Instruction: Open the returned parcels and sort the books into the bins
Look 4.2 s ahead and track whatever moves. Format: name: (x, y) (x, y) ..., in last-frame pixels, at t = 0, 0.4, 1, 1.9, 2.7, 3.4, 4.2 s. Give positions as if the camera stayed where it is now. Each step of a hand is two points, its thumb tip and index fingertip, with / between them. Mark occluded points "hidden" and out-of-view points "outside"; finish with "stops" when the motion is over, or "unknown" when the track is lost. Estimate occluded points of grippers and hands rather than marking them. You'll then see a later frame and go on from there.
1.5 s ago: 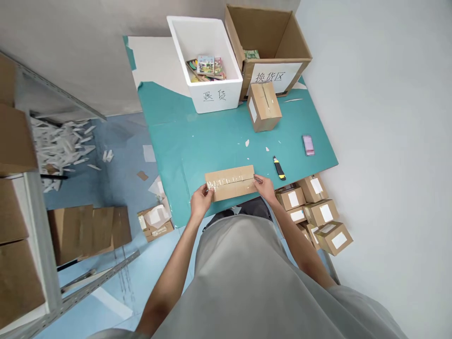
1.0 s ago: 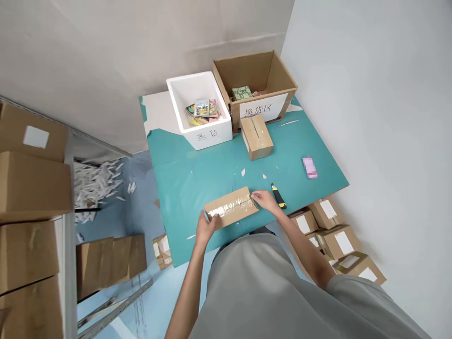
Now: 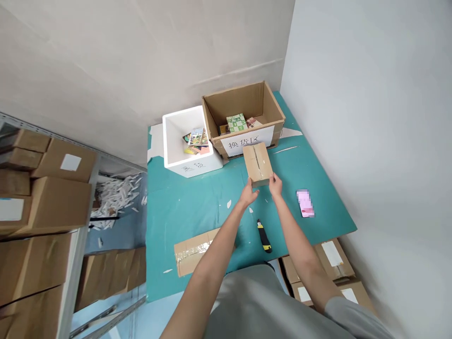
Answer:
long taped cardboard parcel: (198, 252) (198, 252) (197, 258) (188, 262) (193, 258) (197, 254) (193, 257)
yellow and black utility knife: (263, 236) (263, 236) (242, 226) (186, 262) (221, 245) (248, 231) (233, 251)
left hand: (261, 189)/(251, 177) (244, 221)/(241, 207) (194, 261)/(190, 243) (194, 266)/(197, 239) (193, 264)/(193, 240) (188, 257)/(183, 244) (178, 257)/(177, 247)
right hand: (270, 171)/(267, 171) (263, 208)/(269, 207) (243, 228)/(242, 220) (191, 261)/(197, 252) (224, 244)/(229, 242) (242, 237)/(248, 235) (224, 246)/(228, 242)

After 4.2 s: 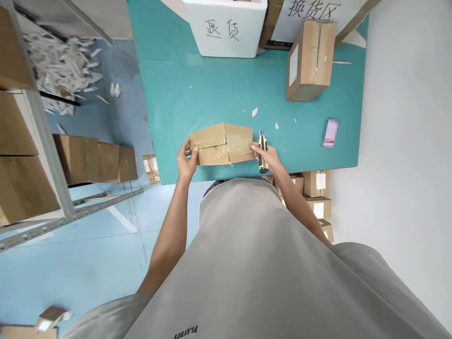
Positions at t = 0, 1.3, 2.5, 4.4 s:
long taped cardboard parcel: (222, 145) (235, 146) (236, 145) (230, 145)
yellow and black utility knife: (263, 151) (268, 150) (268, 150) (260, 137)
left hand: (197, 146)/(190, 140) (262, 157)/(265, 142) (259, 155)/(263, 141) (214, 144)/(222, 147)
right hand: (251, 146)/(252, 145) (267, 152)/(268, 144) (269, 156)/(268, 149) (257, 139)/(254, 143)

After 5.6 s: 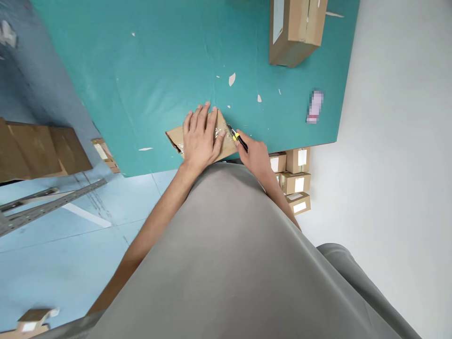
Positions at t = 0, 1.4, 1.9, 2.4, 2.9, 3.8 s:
long taped cardboard parcel: (203, 137) (204, 137) (206, 137) (210, 137) (194, 144) (215, 132)
yellow and black utility knife: (239, 139) (238, 139) (237, 139) (240, 147) (243, 129) (252, 123)
left hand: (226, 132)/(219, 108) (230, 130)/(222, 109) (231, 132)/(225, 111) (231, 134)/(224, 112) (191, 149)/(176, 119) (203, 143)/(191, 118)
right hand: (237, 141)/(235, 131) (238, 142)/(237, 129) (238, 145)/(239, 139) (244, 153)/(240, 146) (239, 131)/(237, 135) (244, 125)/(244, 121)

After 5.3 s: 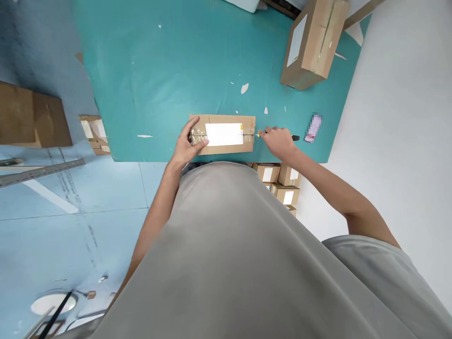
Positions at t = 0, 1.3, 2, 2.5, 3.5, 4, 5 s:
long taped cardboard parcel: (222, 135) (230, 127) (232, 128) (232, 127) (235, 133) (233, 128) (234, 134)
yellow and black utility knife: (275, 136) (265, 134) (215, 142) (209, 137) (208, 146) (260, 142) (270, 147)
right hand: (270, 138)/(263, 136) (251, 128)/(254, 131) (212, 144)/(217, 137) (205, 139)/(214, 131) (212, 153)/(216, 154) (254, 140)/(258, 138) (266, 149)/(264, 144)

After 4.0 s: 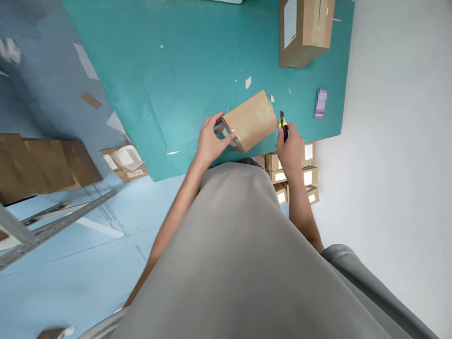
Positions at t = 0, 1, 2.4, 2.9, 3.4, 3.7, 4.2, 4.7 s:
long taped cardboard parcel: (249, 121) (252, 127) (251, 124) (249, 126) (250, 128) (247, 128) (249, 126) (273, 122)
yellow and black utility knife: (284, 127) (289, 131) (284, 137) (287, 123) stops
left hand: (236, 134)/(225, 111) (266, 107)/(257, 87) (273, 115)/(263, 97) (229, 129)/(215, 125) (243, 151)/(218, 132) (227, 151)/(215, 146) (223, 148)/(219, 145) (244, 131)/(244, 129)
right hand: (278, 127)/(277, 125) (286, 133)/(281, 129) (287, 140)/(282, 136) (283, 124)/(289, 119) (277, 137)/(273, 125) (277, 140)/(278, 137) (269, 120)/(272, 101) (301, 117)/(296, 112)

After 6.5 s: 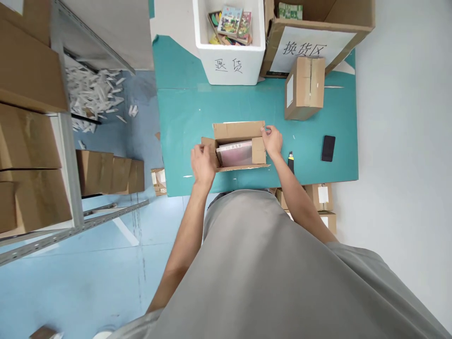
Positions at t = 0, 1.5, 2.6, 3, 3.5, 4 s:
long taped cardboard parcel: (239, 147) (249, 146) (240, 155) (237, 159) (244, 164) (266, 167)
pink and white book: (235, 153) (266, 140) (235, 156) (241, 151) (247, 142) (246, 134)
left hand: (215, 155)/(213, 144) (262, 147)/(265, 140) (231, 156)/(234, 153) (230, 154)/(233, 150) (224, 150)/(226, 145) (220, 147)/(216, 147)
right hand: (261, 127)/(264, 128) (308, 149)/(311, 141) (251, 157)/(251, 147) (262, 153)/(265, 141) (267, 150)/(266, 146) (269, 141)/(260, 137)

